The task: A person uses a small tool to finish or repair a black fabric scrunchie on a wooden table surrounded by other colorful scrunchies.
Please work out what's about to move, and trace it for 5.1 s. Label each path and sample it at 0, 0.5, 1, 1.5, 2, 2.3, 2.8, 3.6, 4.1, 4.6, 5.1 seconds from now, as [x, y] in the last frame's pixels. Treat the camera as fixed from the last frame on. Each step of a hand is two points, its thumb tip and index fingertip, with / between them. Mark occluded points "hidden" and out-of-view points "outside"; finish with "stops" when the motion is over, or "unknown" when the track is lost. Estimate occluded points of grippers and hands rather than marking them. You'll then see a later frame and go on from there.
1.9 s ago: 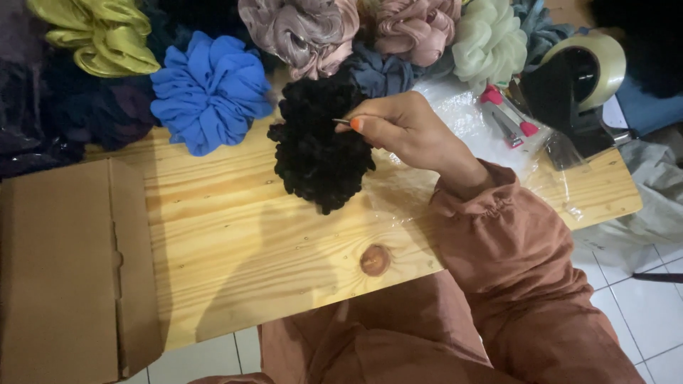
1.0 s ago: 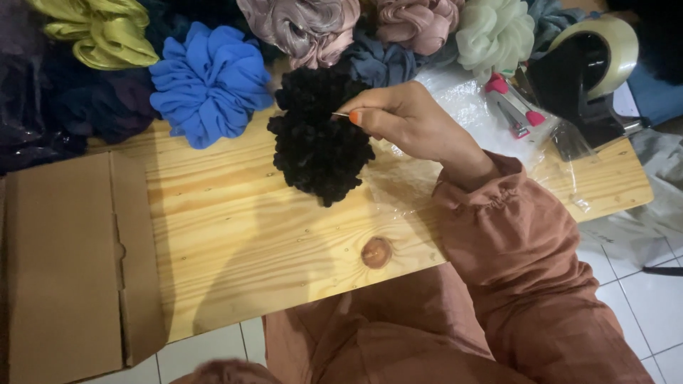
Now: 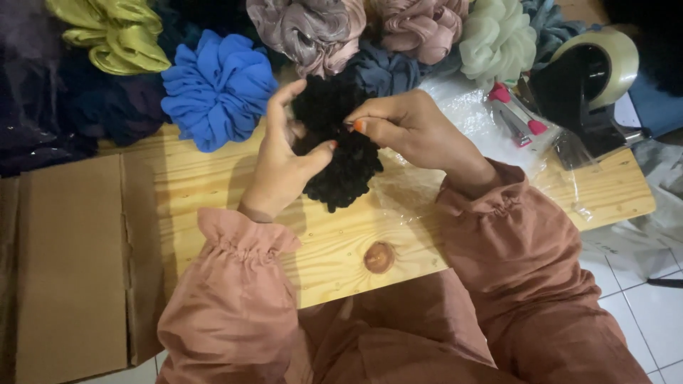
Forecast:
black ruffled scrunchie: [335, 142] [335, 146] [330, 144] [321, 129] [334, 134] [336, 137] [317, 114] [321, 123] [318, 117] stops
left hand: [327, 144]/[298, 84] [327, 146]/[309, 133] [333, 141]/[303, 122] [306, 132]/[282, 105] [301, 121]/[308, 135] [339, 146]/[317, 132] [331, 149]/[314, 135] [341, 148]/[309, 124] [317, 136]/[298, 115] [326, 131]/[315, 121] [311, 137]/[297, 129]
right hand: [360, 121]/[345, 131] [358, 121]/[348, 136] [356, 126]/[346, 139] [357, 125]/[341, 132] [361, 121]/[336, 118] [359, 115]/[339, 115] [356, 123]/[336, 120] [350, 126]/[333, 129] [355, 119]/[338, 120] [353, 123]/[336, 125] [358, 119]/[340, 118]

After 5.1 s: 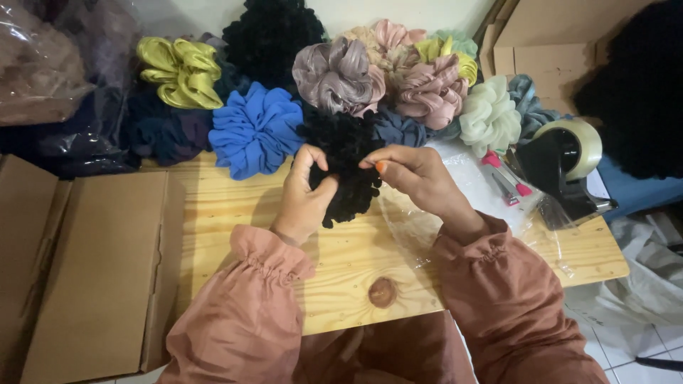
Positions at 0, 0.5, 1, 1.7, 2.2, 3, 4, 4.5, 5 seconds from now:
small thin metal tool: [369, 162] [361, 182] [364, 171] [369, 167] [378, 158] [368, 172] [378, 162] [375, 172] [371, 178]
left hand: [333, 176]/[323, 167] [339, 163]/[324, 168] [339, 181]/[328, 158] [346, 191]/[340, 171] [327, 178]/[315, 158] [326, 174]/[306, 161] [328, 183]/[321, 141] [341, 179]/[334, 169] [353, 187]/[338, 178]
right hand: [379, 164]/[364, 161] [373, 179]/[352, 165] [375, 171]/[357, 169] [381, 168]/[362, 169] [387, 160]/[368, 158] [378, 170]/[362, 164] [387, 161]/[368, 145] [385, 170]/[368, 162] [384, 176]/[365, 165]

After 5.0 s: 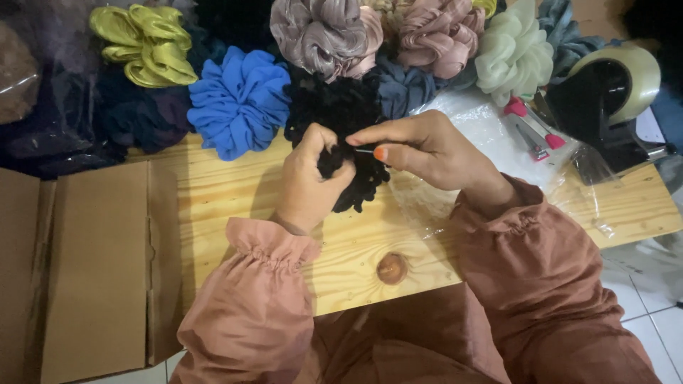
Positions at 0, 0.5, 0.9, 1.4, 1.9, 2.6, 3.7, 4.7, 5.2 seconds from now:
small thin metal tool: [365, 150] [365, 130] [368, 130] [382, 119] [373, 127] [376, 124] [370, 128] [361, 147] [368, 126]
left hand: [350, 158]/[332, 151] [353, 162]/[335, 155] [346, 157]/[329, 151] [326, 143]/[314, 132] [349, 160]/[336, 149] [336, 146]/[326, 114] [335, 151]/[322, 140] [332, 139]/[319, 143] [334, 152]/[314, 125]
right hand: [380, 146]/[356, 135] [378, 132]/[358, 131] [381, 129]/[362, 129] [391, 121]/[370, 117] [388, 129]/[367, 124] [392, 129]/[369, 116] [380, 126]/[360, 124] [374, 146]/[355, 136] [382, 129]/[359, 122]

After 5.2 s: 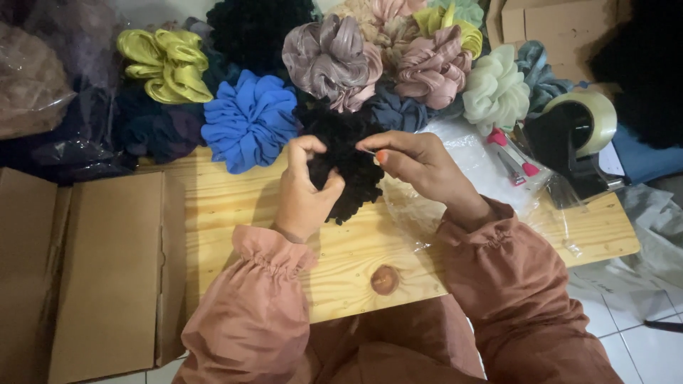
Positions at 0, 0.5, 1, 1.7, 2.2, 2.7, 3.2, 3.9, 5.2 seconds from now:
left hand: [336, 172]/[320, 147] [334, 174]/[339, 158] [340, 162]/[326, 173] [340, 166]/[332, 124] [333, 164]/[332, 167] [347, 179]/[332, 172] [344, 183]/[334, 175] [334, 182]/[327, 172] [344, 177]/[324, 142]
right hand: [382, 155]/[361, 147] [379, 163]/[358, 157] [375, 157]/[358, 158] [375, 160]/[359, 161] [380, 157]/[360, 148] stops

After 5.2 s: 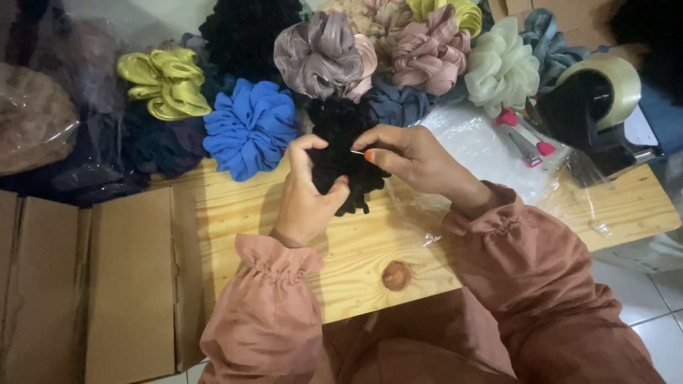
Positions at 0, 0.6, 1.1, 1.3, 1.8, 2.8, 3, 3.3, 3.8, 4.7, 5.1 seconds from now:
small thin metal tool: [357, 151] [358, 158] [359, 161] [356, 168] [368, 147] [363, 155] [370, 144] [359, 170] [358, 159] [368, 152] [364, 154]
left hand: [344, 177]/[319, 143] [335, 160]/[314, 165] [334, 165]/[331, 153] [336, 157]/[326, 162] [333, 168]/[335, 147] [335, 165]/[317, 162] [332, 166]/[316, 142] [336, 166]/[330, 159] [343, 165]/[326, 161] [330, 169]/[326, 161] [336, 172]/[334, 171]
right hand: [370, 150]/[354, 148] [370, 155]/[350, 150] [368, 159]/[350, 153] [366, 164]/[347, 156] [380, 150]/[358, 146] [372, 153]/[355, 153] [382, 148]/[365, 137] [374, 166]/[353, 160] [367, 158]/[352, 157] [380, 152]/[359, 142] [377, 155]/[356, 145]

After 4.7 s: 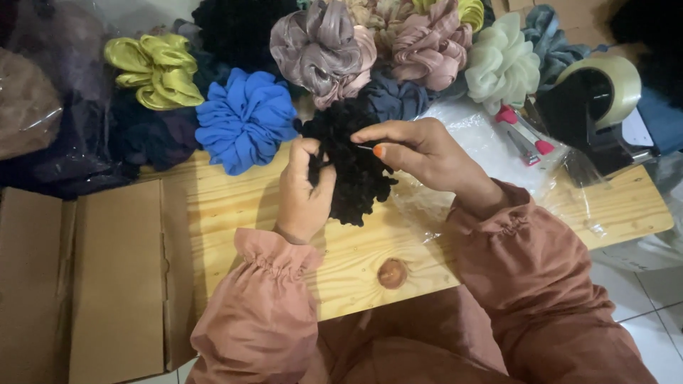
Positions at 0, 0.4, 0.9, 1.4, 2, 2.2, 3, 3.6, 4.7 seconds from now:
black ruffled scrunchie: [347, 160] [347, 156] [339, 155] [341, 158] [342, 157] [342, 157] [330, 149] [329, 151] [330, 159]
small thin metal tool: [366, 147] [362, 149] [361, 148] [358, 157] [364, 147] [361, 147] [370, 146] [353, 137] [356, 142]
left hand: [326, 163]/[322, 155] [332, 166]/[330, 166] [320, 160]/[314, 159] [327, 161]/[309, 156] [321, 170]/[310, 138] [324, 174]/[328, 159] [329, 166]/[313, 167] [336, 168]/[323, 163] [332, 164]/[324, 152]
right hand: [379, 147]/[357, 137] [375, 150]/[354, 139] [373, 147]/[355, 141] [367, 154]/[349, 147] [374, 146]/[355, 141] [374, 145]/[358, 142] [384, 146]/[363, 145] [368, 138]/[347, 138] [369, 140]/[347, 137]

